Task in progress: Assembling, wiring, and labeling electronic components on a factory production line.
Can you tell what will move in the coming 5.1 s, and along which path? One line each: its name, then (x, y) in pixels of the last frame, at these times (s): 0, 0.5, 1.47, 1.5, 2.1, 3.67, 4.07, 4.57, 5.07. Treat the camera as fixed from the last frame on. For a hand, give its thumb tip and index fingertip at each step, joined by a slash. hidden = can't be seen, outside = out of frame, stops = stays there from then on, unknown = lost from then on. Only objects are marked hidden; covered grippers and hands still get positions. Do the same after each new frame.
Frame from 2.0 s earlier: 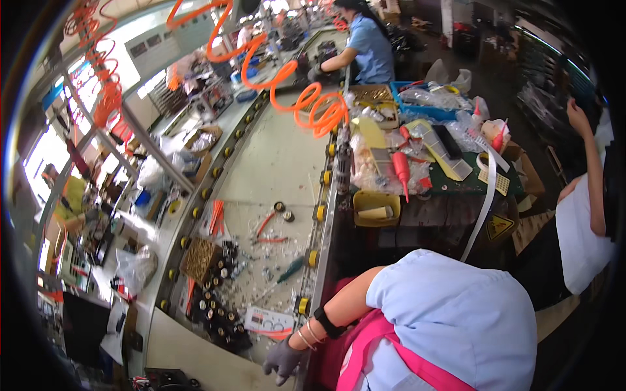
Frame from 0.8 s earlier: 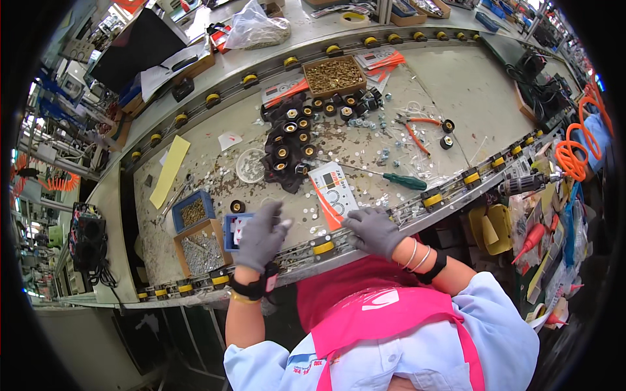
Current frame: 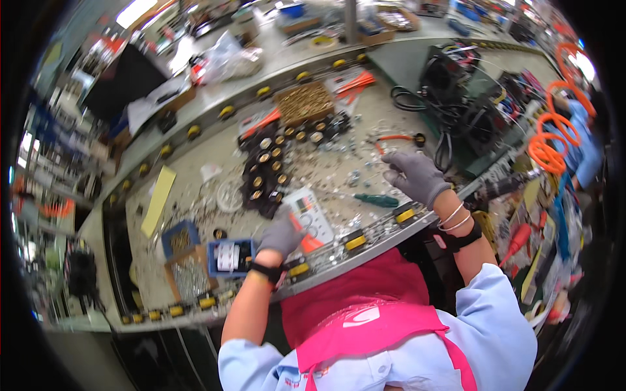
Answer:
stack of white and orange panel labels: (308, 219) (314, 210) (297, 221) (298, 222) (311, 266) (318, 240) (293, 219) (319, 244) (273, 205)
left hand: (303, 231)/(282, 207) (320, 205)/(289, 203) (304, 213)/(305, 206) (304, 215)/(304, 209) (290, 245)/(296, 242) (299, 218)/(311, 218) (295, 212)/(302, 211) (306, 223)/(321, 218) (281, 207)/(286, 197)
right hand: (389, 176)/(384, 161) (320, 203)/(319, 192) (311, 239)/(300, 232) (312, 242)/(300, 235) (309, 266)/(295, 251) (313, 237)/(295, 226) (312, 230)/(312, 223) (307, 180)/(307, 178) (294, 208)/(289, 204)

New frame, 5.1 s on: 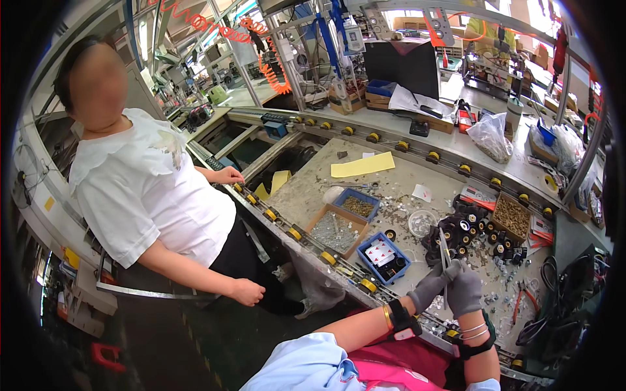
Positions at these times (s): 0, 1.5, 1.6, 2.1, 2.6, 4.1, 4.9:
stack of white and orange panel labels: (445, 259) (455, 287) (445, 294) (450, 299) (452, 295) (423, 266) (453, 283)
left hand: (452, 266)/(454, 263) (405, 281)/(442, 283) (415, 286)/(445, 301) (431, 325)/(446, 317) (438, 326)/(448, 290) (440, 304)/(449, 272) (440, 308)/(451, 303)
right hand: (453, 275)/(454, 269) (463, 291)/(480, 257) (459, 299)/(470, 263) (452, 302)/(471, 259) (453, 290)/(465, 268) (441, 282)/(439, 269) (456, 267)/(466, 258)

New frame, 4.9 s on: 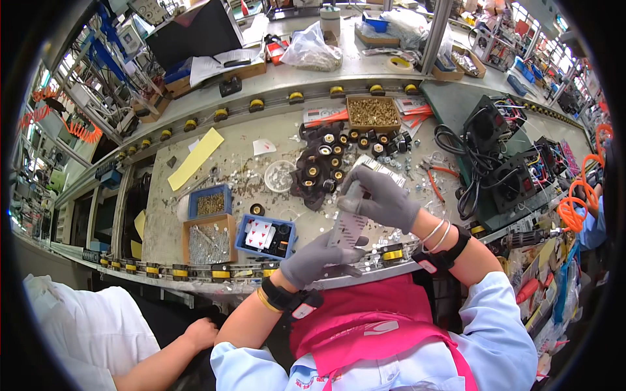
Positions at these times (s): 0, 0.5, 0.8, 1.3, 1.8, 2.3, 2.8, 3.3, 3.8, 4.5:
stack of white and orange panel labels: (349, 221) (328, 212) (317, 210) (320, 214) (358, 230) (362, 216) (360, 224) stops
long green-handled screwdriver: (397, 215) (396, 213) (407, 202) (373, 194) (360, 160) (361, 155) (415, 224) (408, 223) (390, 211) (407, 209)
left hand: (354, 255)/(363, 237) (327, 249)/(341, 232) (326, 250)/(334, 226) (366, 238)/(347, 204) (322, 228)/(357, 231) (358, 243)/(368, 240) (352, 245)/(363, 242) (354, 246)/(363, 245) (358, 248)/(363, 251) (355, 245)/(362, 244)
right hand: (340, 207)/(345, 189) (418, 222)/(419, 214) (422, 218)/(425, 213) (351, 227)/(355, 224) (382, 211)/(384, 190) (382, 193)/(386, 174) (450, 232)/(436, 213) (445, 228)/(430, 212) (418, 212)/(418, 207) (453, 214)/(427, 202)

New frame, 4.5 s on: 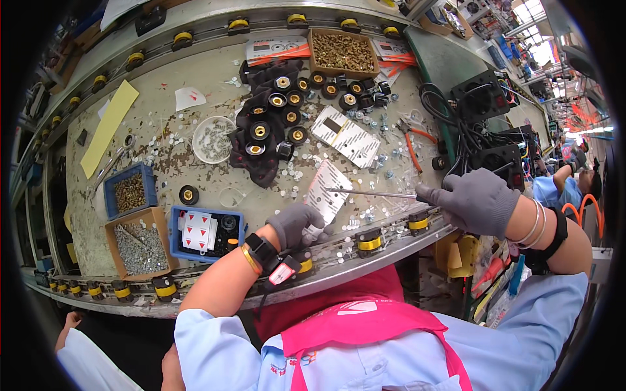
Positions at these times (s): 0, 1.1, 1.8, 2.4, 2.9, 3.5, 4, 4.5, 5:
stack of white and orange panel labels: (327, 195) (322, 198) (318, 178) (305, 199) (319, 206) (319, 209) (297, 160) (278, 53) (284, 48)
long green-handled screwdriver: (396, 195) (361, 191) (391, 194) (361, 204) (390, 187) stops
left hand: (318, 223)/(325, 219) (316, 228)/(321, 226) (311, 212)/(312, 211) (298, 247)/(316, 230) (311, 249)/(328, 234) (305, 255)/(329, 235) (296, 220)/(287, 190) (268, 77)/(258, 33) (280, 65)/(283, 35)
right hand: (453, 211)/(423, 191) (397, 209)/(407, 198) (434, 220)/(426, 205) (374, 199)/(360, 186) (334, 187)/(312, 172) (320, 211)/(303, 194) (327, 203)/(325, 195) (320, 255)/(315, 247) (316, 274)/(315, 266)

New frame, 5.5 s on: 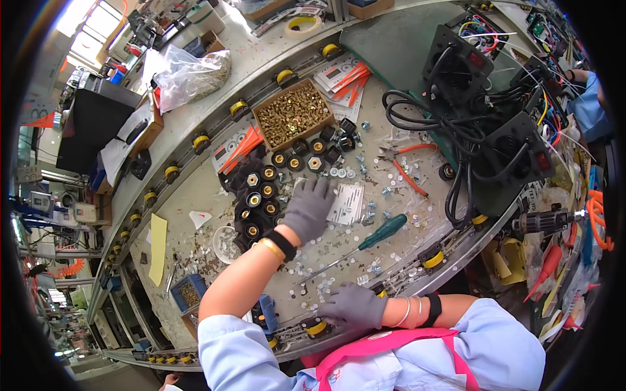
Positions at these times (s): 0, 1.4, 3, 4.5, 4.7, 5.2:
stack of white and orange panel labels: (341, 203) (309, 290) (296, 268) (316, 264) stops
long green-handled screwdriver: (359, 248) (359, 248) (363, 232) (331, 292) (309, 303) (310, 301)
left hand: (321, 215)/(332, 180) (333, 300)/(287, 279) (309, 295)/(317, 277) (325, 288)/(334, 277) (324, 287)/(333, 272) (322, 283)/(331, 267)
right hand: (328, 320)/(328, 314) (311, 295)/(300, 259) (412, 229)/(394, 215) (369, 279)/(407, 260) (340, 292)/(380, 277) (362, 299)/(366, 281)

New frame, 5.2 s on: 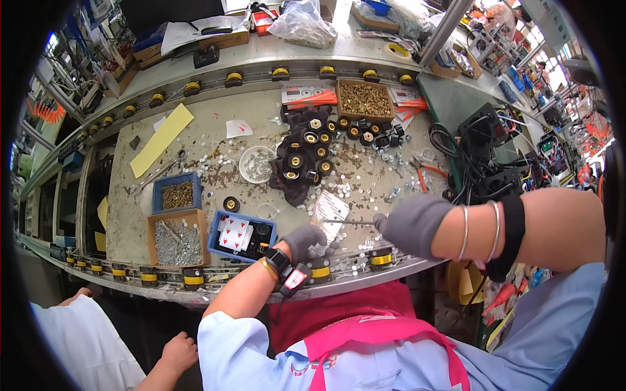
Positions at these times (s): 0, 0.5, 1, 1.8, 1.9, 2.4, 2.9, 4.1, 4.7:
long green-handled screwdriver: (360, 222) (396, 213) (380, 221) (354, 206) (352, 203) (354, 200) (362, 208) (348, 206) (402, 215)
left hand: (323, 242)/(332, 233) (323, 236)/(332, 228) (325, 239)/(334, 233) (324, 245)/(333, 240) (323, 244)/(332, 239) (320, 242)/(327, 242) (314, 238)/(322, 241) (330, 246)/(331, 247) (324, 231)/(327, 232)
right hand: (399, 235)/(397, 228) (438, 231)/(423, 210) (429, 225)/(410, 208) (397, 211)/(397, 205) (390, 208)/(396, 202) (398, 213)/(396, 209) (402, 220)/(394, 216) (380, 213)/(408, 215) (448, 236)/(436, 210)

